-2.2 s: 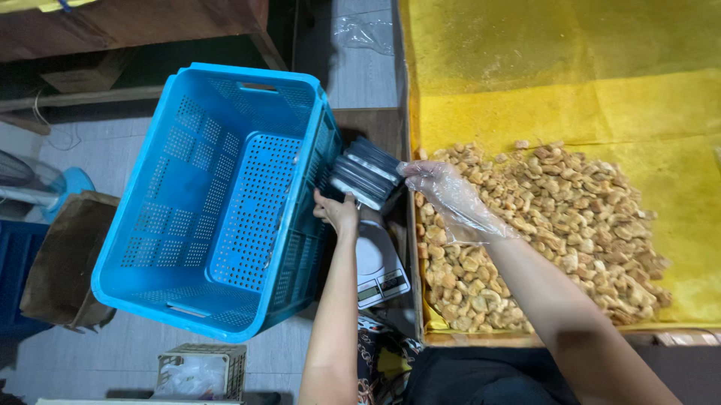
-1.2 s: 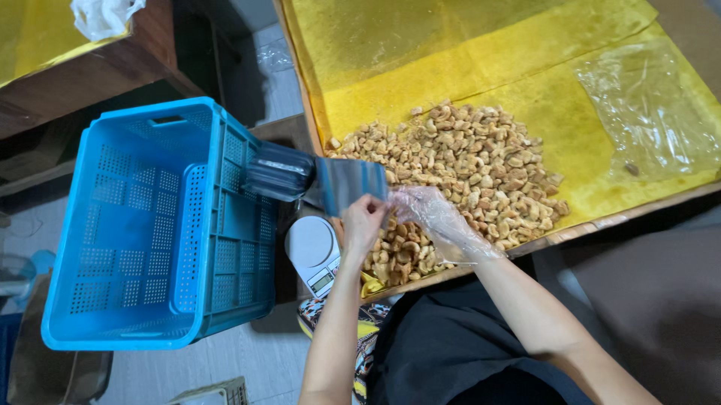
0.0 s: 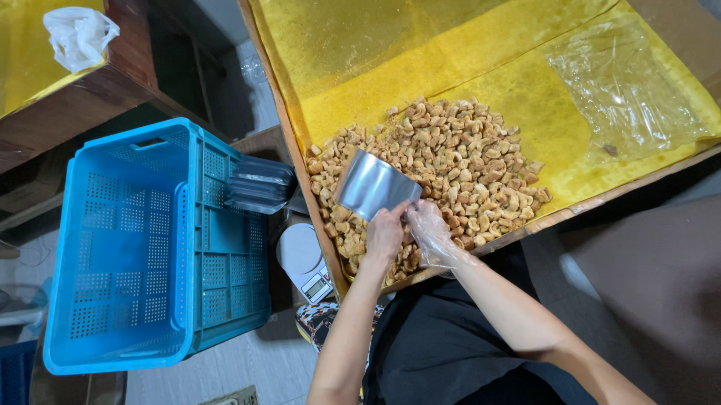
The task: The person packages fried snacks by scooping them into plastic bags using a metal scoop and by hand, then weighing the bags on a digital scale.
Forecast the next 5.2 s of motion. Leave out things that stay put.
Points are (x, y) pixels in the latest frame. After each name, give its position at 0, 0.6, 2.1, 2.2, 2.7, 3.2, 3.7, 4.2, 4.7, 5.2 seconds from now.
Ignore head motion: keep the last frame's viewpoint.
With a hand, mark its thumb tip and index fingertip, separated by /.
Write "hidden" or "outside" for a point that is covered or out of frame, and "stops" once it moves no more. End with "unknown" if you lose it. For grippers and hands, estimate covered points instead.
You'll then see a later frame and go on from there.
clear and silver zip pouch: (377, 188) (373, 176) (386, 189) (385, 192) (382, 192) (396, 192) (393, 181) (362, 173) (325, 190) (328, 198)
left hand: (398, 214)/(407, 203) (371, 212)/(362, 189) (330, 203)/(333, 199) (340, 203)/(337, 205) (334, 200)/(332, 191) (348, 200)/(352, 204) (342, 200)/(340, 196) (344, 193)/(362, 166) (314, 208)/(316, 174) (305, 212)/(304, 180)
right hand: (407, 205)/(405, 211) (395, 188)/(394, 190) (427, 175)/(425, 178) (425, 180)/(423, 185) (425, 186)/(422, 176) (438, 181)/(440, 174) (435, 178)/(432, 165) (367, 165)/(351, 150) (361, 274)/(337, 239) (403, 228)/(375, 200)

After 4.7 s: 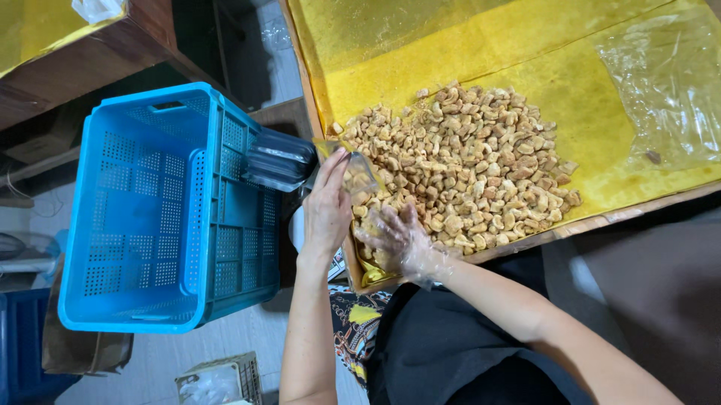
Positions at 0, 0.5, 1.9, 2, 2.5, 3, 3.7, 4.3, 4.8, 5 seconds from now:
clear and silver zip pouch: (353, 173) (355, 182) (421, 178) (420, 178) (420, 173) (419, 175) (386, 189) (381, 192) (404, 173) (410, 169)
handful of fried snacks: hidden hidden (433, 128) (432, 133) (436, 133) (436, 131) (444, 168) (449, 189) (434, 121) (415, 131)
left hand: (340, 191)/(346, 155) (331, 194)/(332, 161) (417, 180)/(399, 143) (416, 178)/(400, 143) (421, 181)/(407, 145) (413, 184)/(402, 148) (372, 202)/(366, 161) (367, 207)/(357, 163) (393, 183)/(387, 141) (405, 179)/(391, 142)
right hand: (378, 262)/(357, 224) (424, 219)/(398, 187) (436, 105)/(426, 101) (440, 103)/(432, 95) (450, 92)/(430, 99) (411, 135)/(405, 104) (447, 183)/(463, 138) (440, 201)/(438, 179) (441, 98)/(424, 110) (408, 115)/(401, 105)

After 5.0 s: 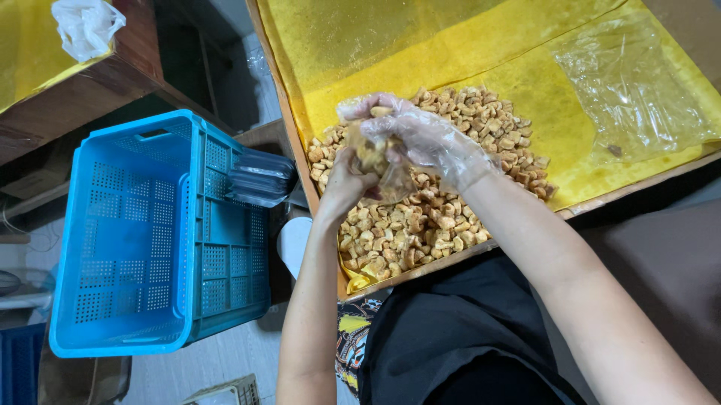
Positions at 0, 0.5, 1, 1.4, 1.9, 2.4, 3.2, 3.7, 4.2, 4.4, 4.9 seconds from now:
clear and silver zip pouch: (381, 171) (385, 172) (373, 176) (369, 182) (371, 181) (376, 179) (367, 182) (359, 184) (380, 181) (383, 180) (378, 189)
handful of fried snacks: (374, 133) (380, 153) (416, 179) (433, 191) (421, 157) (368, 166) (413, 189) (429, 197) (378, 148) (375, 172) hidden
left hand: (375, 181)/(361, 147) (378, 185)/(366, 142) (358, 185)/(349, 150) (355, 195)/(346, 156) (360, 193)/(352, 154) (364, 184)/(353, 150) (345, 189)/(341, 155) (342, 192)/(337, 159) (366, 191)/(362, 151) (366, 191)/(363, 151) (360, 189)/(364, 155)
right hand: (364, 119)/(360, 110) (351, 166)/(347, 165) (448, 190)/(460, 168) (436, 205)/(422, 182) (413, 166)/(402, 155) (357, 158)/(341, 131) (410, 162)/(412, 171) (431, 207)/(429, 193) (375, 142)/(372, 143) (386, 144)/(369, 130) (386, 173)/(377, 164)

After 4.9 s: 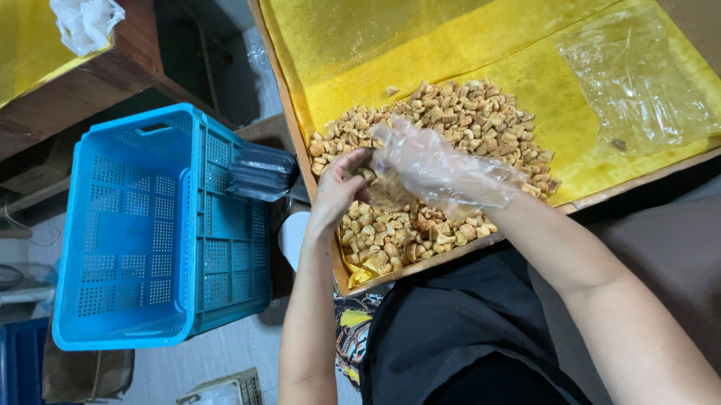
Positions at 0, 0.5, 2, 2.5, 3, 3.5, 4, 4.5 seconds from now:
clear and silver zip pouch: (381, 182) (318, 178) (268, 221) (268, 221) (274, 221) (241, 169) (252, 115) (266, 96)
left hand: (363, 182)/(367, 147) (291, 187)/(285, 151) (231, 228)/(206, 222) (268, 234)/(240, 212) (278, 229)/(268, 231) (184, 166)/(176, 180) (298, 154)/(216, 110) (298, 150)/(240, 106)
right hand: (389, 165)/(381, 156) (388, 168)/(372, 148) (383, 214)/(358, 191) (384, 214)/(358, 192) (381, 215)/(354, 193) (334, 196)/(329, 199) (337, 150)/(317, 146) (343, 146)/(322, 140)

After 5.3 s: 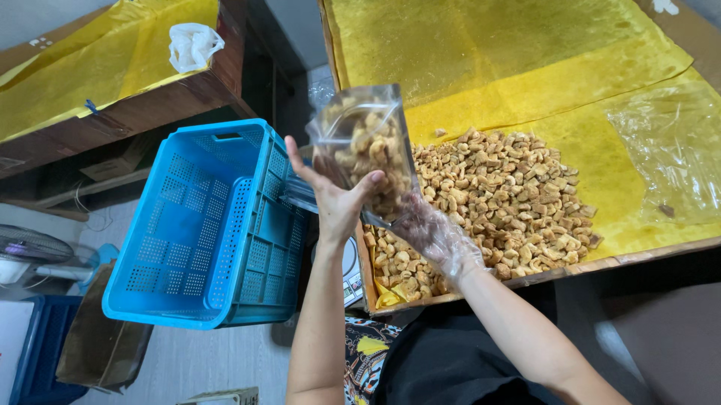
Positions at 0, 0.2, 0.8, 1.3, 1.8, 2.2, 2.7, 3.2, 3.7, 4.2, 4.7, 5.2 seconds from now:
clear and silver zip pouch: (365, 153) (366, 164) (372, 161) (370, 217) (406, 316) (408, 322) (417, 320) (422, 317) (416, 318) (333, 272) (130, 232) (247, 273)
left hand: (381, 175)/(285, 140) (380, 173)/(313, 128) (337, 179)/(271, 102) (348, 169)/(333, 170) (379, 261)/(373, 261) (374, 272)/(371, 234) (387, 261)/(387, 247) (385, 264)/(379, 260) (356, 272)/(338, 274) (302, 247)/(316, 234) (124, 235)/(126, 216) (237, 268)/(236, 262)
right hand: (413, 194)/(395, 191) (412, 199)/(394, 200) (423, 199)/(406, 197) (422, 193)/(411, 199) (384, 262)/(378, 254) (412, 265)/(399, 252) (414, 253)/(414, 252) (417, 248)/(411, 243) (410, 248)/(406, 240) (333, 233)/(323, 221) (155, 204)/(140, 207) (243, 247)/(244, 248)

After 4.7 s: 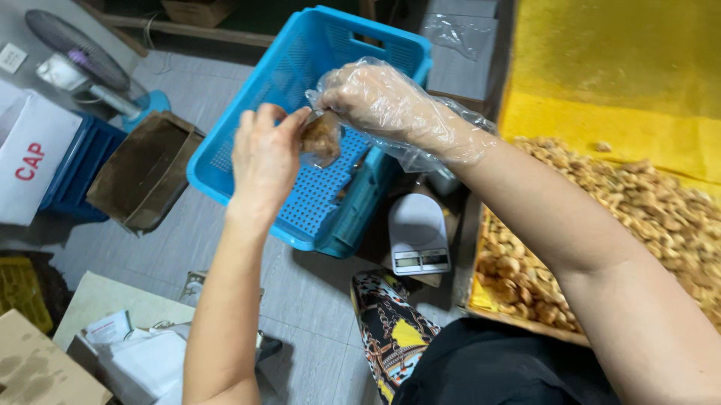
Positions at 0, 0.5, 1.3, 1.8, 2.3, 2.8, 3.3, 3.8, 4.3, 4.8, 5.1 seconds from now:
clear and silver zip pouch: (319, 137) (337, 207) (339, 220) (330, 211) stops
clear and silver zip pouch: hidden hidden (458, 150) (458, 150) (442, 152) (560, 211) (568, 215) (570, 224) (580, 223) (588, 212) (591, 241)
left hand: (296, 132)/(306, 112) (325, 196)/(325, 188) (328, 227)/(320, 206) (423, 158)/(422, 171) (426, 169)/(425, 166) (568, 253)/(558, 252) (563, 258)/(568, 246) (567, 253)/(581, 247) (564, 258)/(580, 228) (567, 257)/(571, 215) (521, 208)/(511, 187)
right hand: (338, 112)/(322, 107) (343, 179)/(341, 180) (337, 165)/(323, 153) (514, 177)/(513, 165) (596, 236)/(588, 221) (600, 258)/(578, 250) (572, 257)/(554, 262) (576, 256)/(566, 259) (603, 248)/(595, 249) (606, 249)/(615, 233) (674, 269)/(653, 253)

